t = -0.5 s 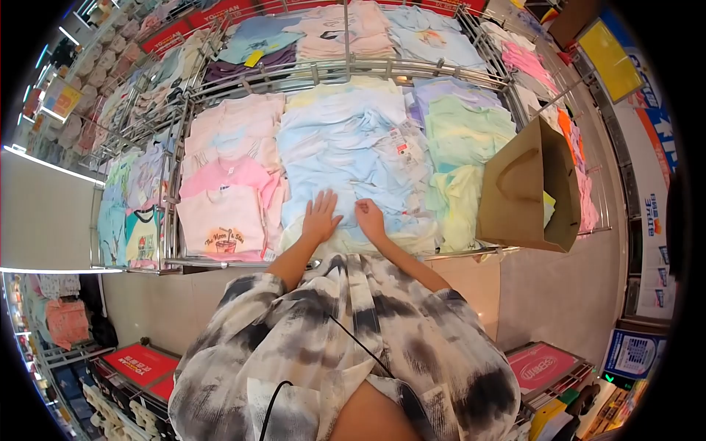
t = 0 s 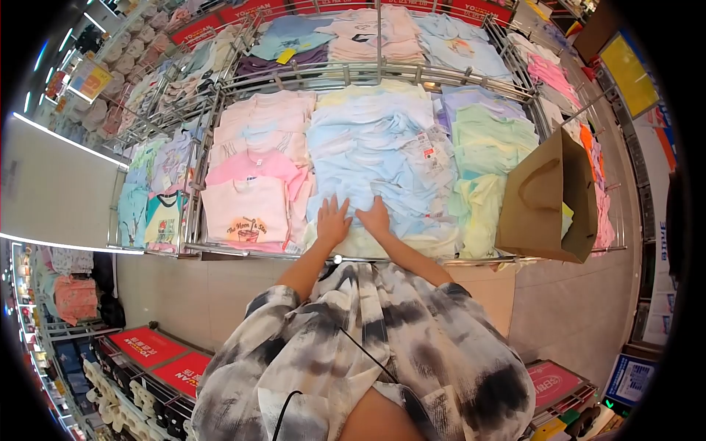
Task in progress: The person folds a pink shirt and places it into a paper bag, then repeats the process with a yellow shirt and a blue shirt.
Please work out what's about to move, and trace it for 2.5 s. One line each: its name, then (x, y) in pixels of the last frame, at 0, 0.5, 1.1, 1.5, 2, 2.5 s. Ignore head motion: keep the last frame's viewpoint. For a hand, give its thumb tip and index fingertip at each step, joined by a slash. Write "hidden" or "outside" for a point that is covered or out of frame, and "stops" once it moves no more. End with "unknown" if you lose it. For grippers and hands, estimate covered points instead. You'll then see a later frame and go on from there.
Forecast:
folded light blue shirt: (354, 206) (359, 229) (390, 300) (493, 267) (588, 194) (550, 179)
left hand: (351, 220)/(346, 200) (354, 247)/(355, 237) (390, 314)/(388, 298) (492, 280)/(467, 242) (584, 185)/(585, 156) (546, 165)/(540, 163)
right hand: (356, 210)/(373, 201) (364, 248)/(372, 229) (396, 315)/(408, 295) (501, 278)/(512, 251) (612, 250)/(620, 238) (595, 233)/(602, 221)

